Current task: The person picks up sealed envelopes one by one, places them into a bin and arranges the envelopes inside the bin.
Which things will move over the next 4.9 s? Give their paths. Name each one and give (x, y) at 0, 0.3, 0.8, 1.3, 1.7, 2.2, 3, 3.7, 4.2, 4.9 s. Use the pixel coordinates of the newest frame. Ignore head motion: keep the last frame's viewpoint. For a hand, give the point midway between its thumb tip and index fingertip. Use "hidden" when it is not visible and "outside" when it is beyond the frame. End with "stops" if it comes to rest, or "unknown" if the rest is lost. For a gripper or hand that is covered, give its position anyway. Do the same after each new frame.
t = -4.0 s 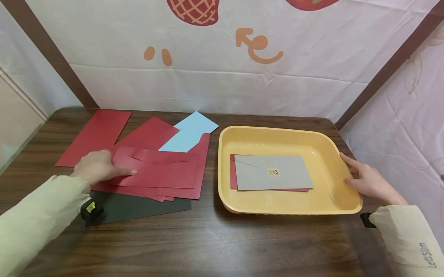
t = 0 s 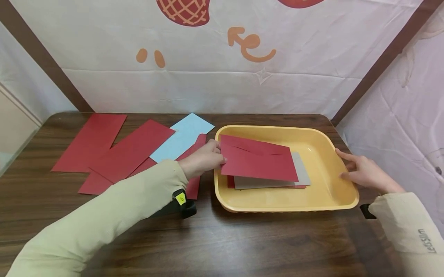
red envelope with curved flap: (257, 159) (263, 159) (267, 165) (267, 168) stops
plain red envelope: (132, 151) (132, 151) (132, 151) (132, 151) (132, 151) (132, 151) (132, 151) (132, 151) (132, 151) (140, 159)
left hand: (217, 155) (225, 159) (223, 154) (226, 154) (227, 160) (226, 159) (206, 163) (137, 164) (132, 161) (144, 175)

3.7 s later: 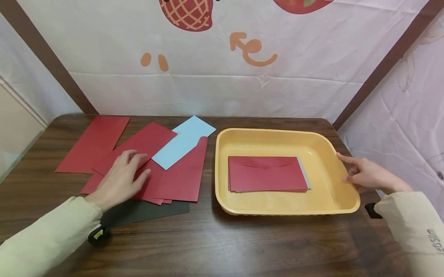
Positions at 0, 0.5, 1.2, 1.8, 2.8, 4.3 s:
plain red envelope: (136, 150) (135, 152) (144, 160) (149, 168) (147, 178) (140, 185)
left hand: (140, 165) (135, 163) (147, 176) (158, 170) (155, 176) (114, 183)

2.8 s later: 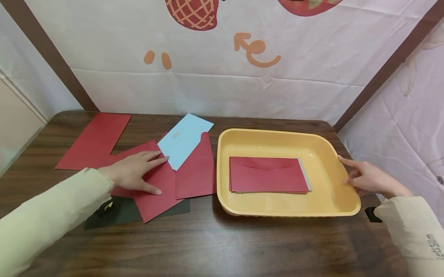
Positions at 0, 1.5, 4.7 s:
plain red envelope: (148, 177) (141, 184) (192, 162)
left hand: (157, 175) (115, 181) (144, 153)

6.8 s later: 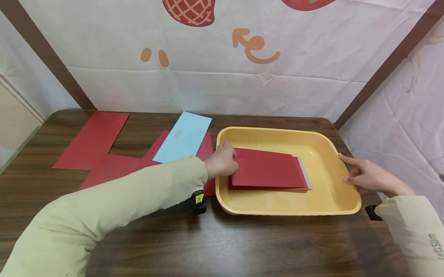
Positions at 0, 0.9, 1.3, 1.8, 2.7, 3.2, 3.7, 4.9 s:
light blue envelope: (184, 137) (184, 137) (184, 137) (184, 137) (183, 139) (185, 144) (179, 158) (175, 163)
left hand: (225, 159) (228, 166) (227, 164) (222, 160) (173, 156) (164, 159) (148, 169) (145, 171)

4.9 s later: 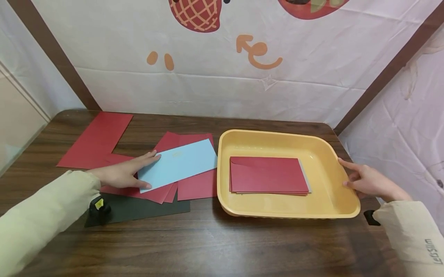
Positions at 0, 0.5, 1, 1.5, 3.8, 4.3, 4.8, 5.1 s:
light blue envelope: (179, 164) (175, 172) (174, 173) (175, 172) hidden hidden (198, 155) (214, 155)
left hand: (149, 171) (146, 175) (136, 163) (137, 170) unknown

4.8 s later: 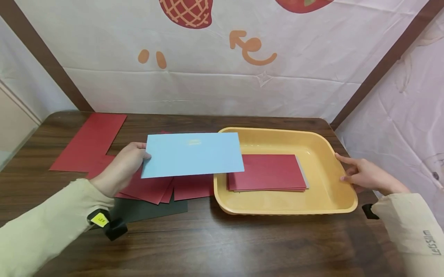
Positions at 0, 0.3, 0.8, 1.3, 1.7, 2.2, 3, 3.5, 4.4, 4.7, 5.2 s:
light blue envelope: (193, 155) (209, 154) (235, 158) (258, 161) (262, 162) (265, 167) (267, 171) stops
red envelope with pointed flap: (192, 184) (192, 184) (192, 184) (192, 184) (192, 184) (192, 184) (192, 184) (192, 184) (191, 165) (192, 166) (176, 168)
left hand: (141, 150) (158, 150) (189, 153) (215, 156) (221, 158) (217, 151) (223, 161) (224, 164) (185, 180) (184, 181) (181, 183)

